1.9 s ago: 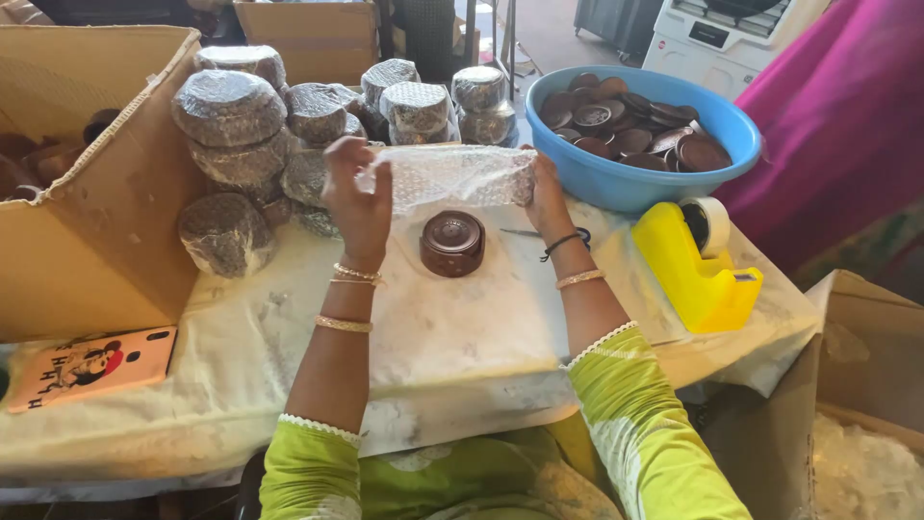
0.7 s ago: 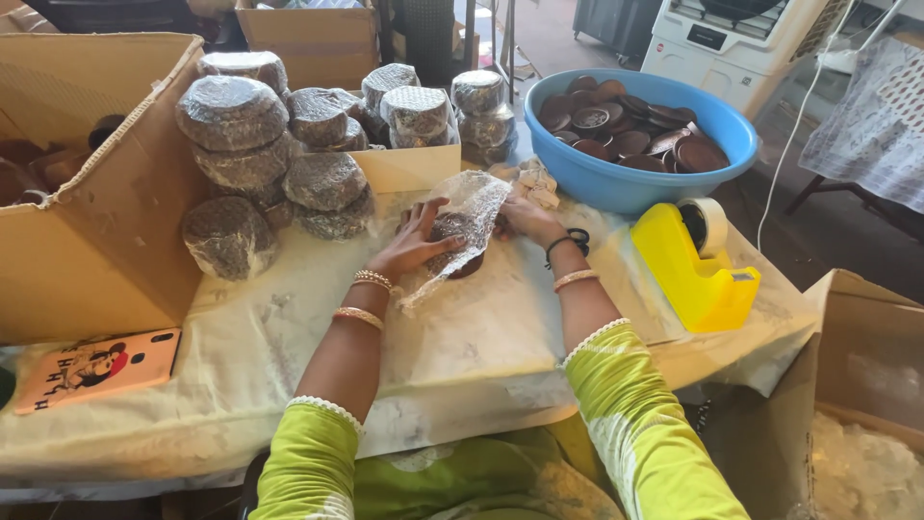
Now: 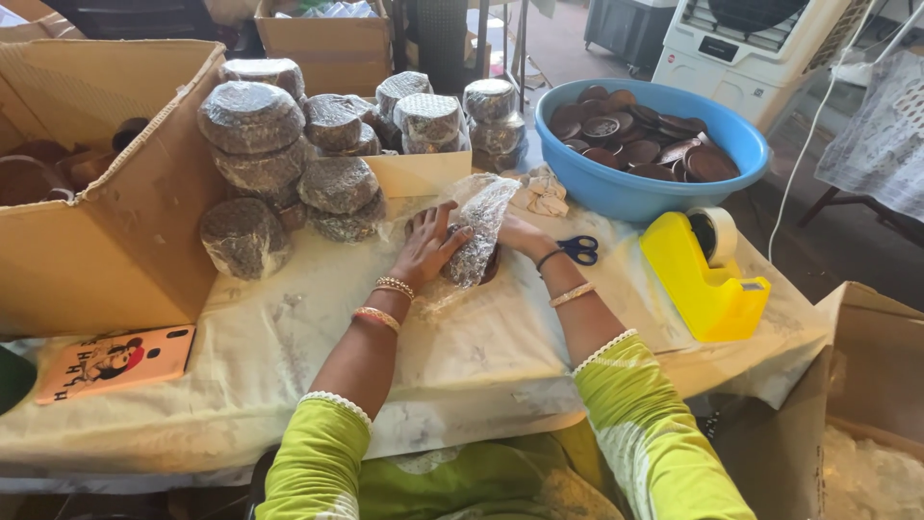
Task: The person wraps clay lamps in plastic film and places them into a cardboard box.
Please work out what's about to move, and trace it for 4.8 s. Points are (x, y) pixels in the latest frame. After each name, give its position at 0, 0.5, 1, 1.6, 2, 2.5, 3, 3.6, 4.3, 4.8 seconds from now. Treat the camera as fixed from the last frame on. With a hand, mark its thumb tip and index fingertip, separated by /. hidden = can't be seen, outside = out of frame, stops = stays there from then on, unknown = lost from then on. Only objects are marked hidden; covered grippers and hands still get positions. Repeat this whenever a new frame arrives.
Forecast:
clear bubble wrap sheet: (466, 235) (468, 246) (470, 246) (464, 248) (463, 249) (465, 260) (458, 261) (466, 265) (461, 265) (467, 257)
round brown clay lamp: (469, 254) (469, 257) (474, 253) (510, 223) (499, 205) (482, 206) (465, 214) (471, 233) (457, 233) (453, 235)
left hand: (468, 235)/(456, 204) (465, 232)/(449, 204) (466, 230)/(449, 205) (474, 253)/(452, 228) (475, 268)/(461, 223) (475, 271)/(447, 217) (467, 270)/(437, 203) (451, 270)/(431, 206) (452, 271)/(437, 199) (449, 235)/(438, 206)
right hand: (476, 227)/(472, 216) (471, 235)/(469, 227) (484, 230)/(480, 216) (507, 203)/(513, 188) (519, 180)/(507, 156) (486, 189)/(504, 177) (460, 222)/(454, 192) (471, 214)/(468, 206) (474, 220)/(479, 211) (504, 216)/(516, 211)

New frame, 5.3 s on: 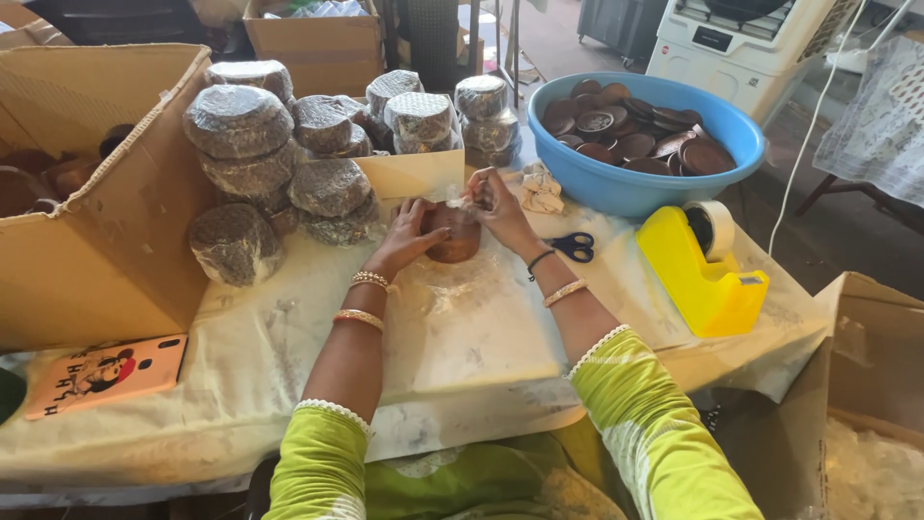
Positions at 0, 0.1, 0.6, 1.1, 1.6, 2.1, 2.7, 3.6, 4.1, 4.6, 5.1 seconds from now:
left hand: (447, 235)/(434, 206) (446, 234)/(436, 202) (442, 205)/(444, 201) (449, 213)/(442, 198) (452, 210)/(448, 206) (451, 209)/(452, 199) (454, 215)/(455, 199) (448, 209)/(448, 202) (452, 211)/(447, 200) (448, 212)/(455, 197) (451, 215)/(451, 205)
right hand: (465, 209)/(473, 186) (466, 212)/(472, 188) (464, 212)/(468, 194) (456, 215)/(462, 202) (460, 213)/(464, 195) (459, 213)/(463, 200) (458, 206)/(466, 203) (458, 204)/(463, 203) (455, 209)/(461, 204) (458, 210)/(467, 197) (461, 211)/(462, 192)

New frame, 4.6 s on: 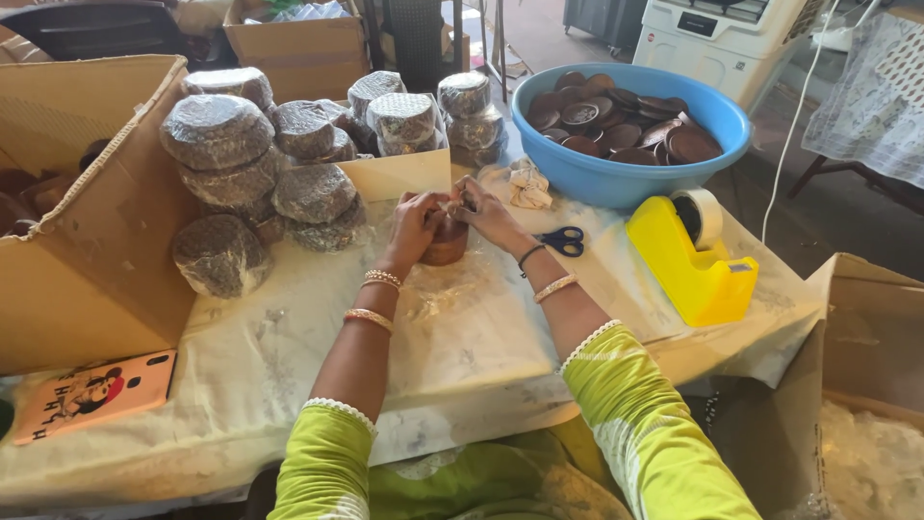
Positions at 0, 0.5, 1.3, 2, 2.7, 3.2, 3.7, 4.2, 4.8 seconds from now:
round brown clay lamp: (440, 235) (440, 235) (440, 235) (440, 235) (440, 235) (440, 235) (440, 235) (440, 235) (423, 242)
left hand: (439, 214)/(444, 199) (442, 217)/(441, 207) (440, 213)/(442, 205) (445, 211)/(435, 202) (437, 208)/(434, 205) (438, 211)/(431, 204) (415, 203)/(413, 196) (416, 205)/(419, 201) (411, 221)/(417, 217)
right hand: (448, 211)/(456, 198) (451, 213)/(452, 193) (450, 206)/(452, 199) (451, 210)/(454, 201) (445, 208)/(451, 204) (447, 220)/(452, 211) (440, 210)/(443, 206) (437, 204)/(437, 203) (427, 236)/(432, 224)

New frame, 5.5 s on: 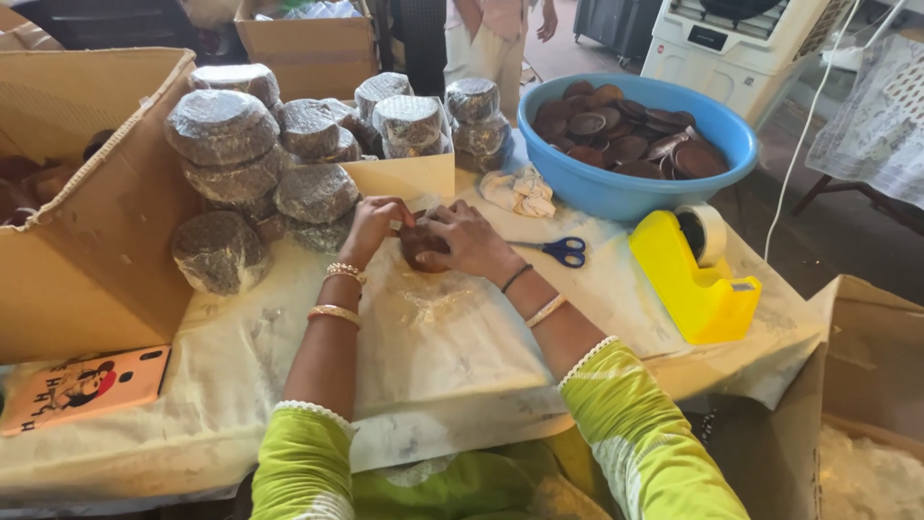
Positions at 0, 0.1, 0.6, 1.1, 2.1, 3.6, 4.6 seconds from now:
clear bubble wrap sheet: (429, 260) (427, 259) (427, 257) (422, 252) (422, 236) stops
round brown clay lamp: (429, 243) (428, 241) (427, 235) stops
left hand: (399, 211)/(409, 217) (390, 187)/(403, 196) (439, 208)/(443, 209) (455, 185)/(444, 183) (417, 218)/(427, 195) (422, 221)/(419, 193) (424, 222)/(420, 193)
right hand: (422, 260)/(421, 227) (422, 260)/(418, 227) (422, 254)/(424, 227) (421, 235)/(417, 220) (443, 205)/(428, 189) stops

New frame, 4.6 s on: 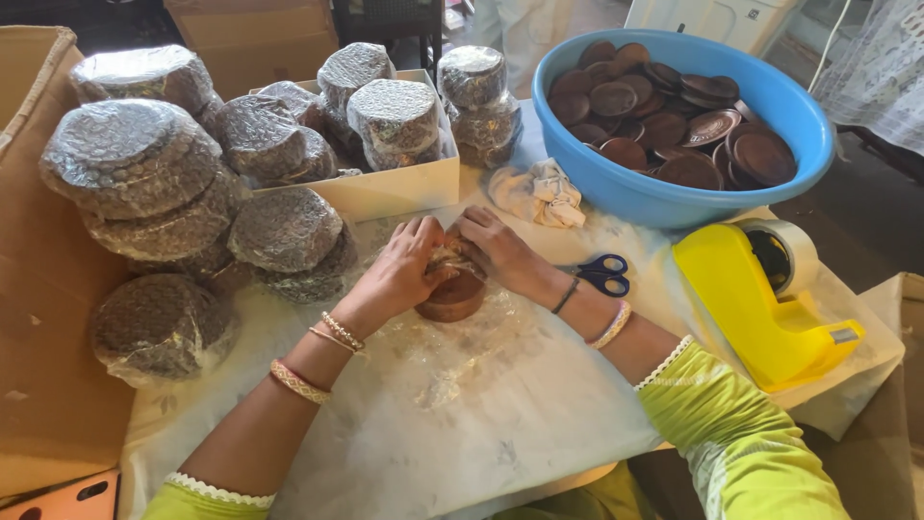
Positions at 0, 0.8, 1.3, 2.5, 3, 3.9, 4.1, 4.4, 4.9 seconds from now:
clear bubble wrap sheet: (453, 298) (452, 296) (448, 301) (448, 314) (447, 313) (447, 318) (449, 315) (452, 312) (455, 312)
left hand: (451, 276)/(442, 239) (446, 276)/(436, 254) (437, 295)/(438, 265) (458, 313)/(444, 277) (458, 315)/(440, 279) (469, 302)/(450, 279) (472, 299)/(470, 240) (470, 301)/(463, 249) (466, 302)/(453, 270)
right hand: (462, 248)/(450, 232) (461, 255)/(452, 242) (477, 283)/(452, 267) (488, 286)/(488, 270) (488, 299)/(486, 288) (470, 282)/(472, 252) (470, 277)/(468, 243) (471, 275)/(462, 247) (470, 273)/(470, 262)

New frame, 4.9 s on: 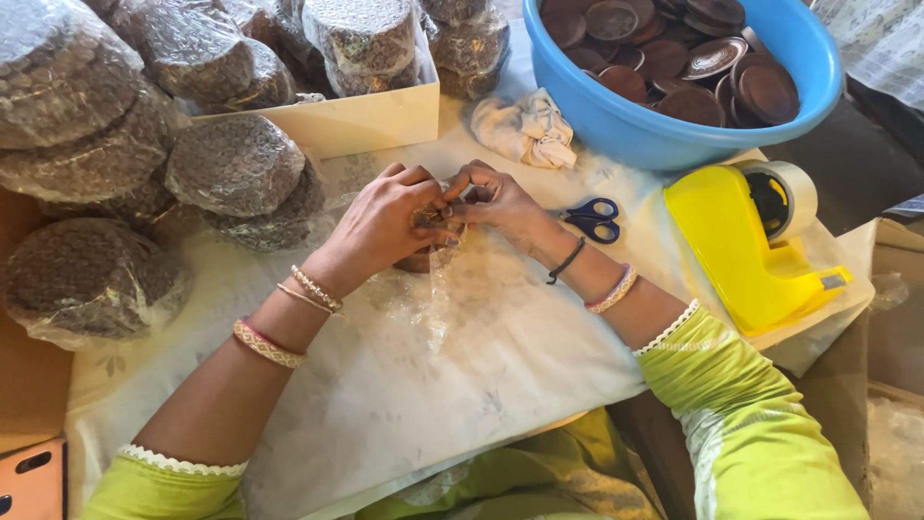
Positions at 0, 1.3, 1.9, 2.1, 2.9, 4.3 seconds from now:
clear bubble wrap sheet: (436, 254) (439, 262) (434, 233) (434, 226) (432, 224) (425, 228)
left hand: (448, 243)/(435, 208) (452, 242)/(439, 209) (460, 354)/(423, 323) (438, 272)/(418, 283) (441, 259)/(442, 249) (429, 195)/(428, 187)
right hand: (452, 212)/(452, 200) (453, 226)/(432, 162) (467, 226)/(424, 209) (459, 231)/(423, 210) (452, 232)/(427, 211) (446, 235)/(440, 216)

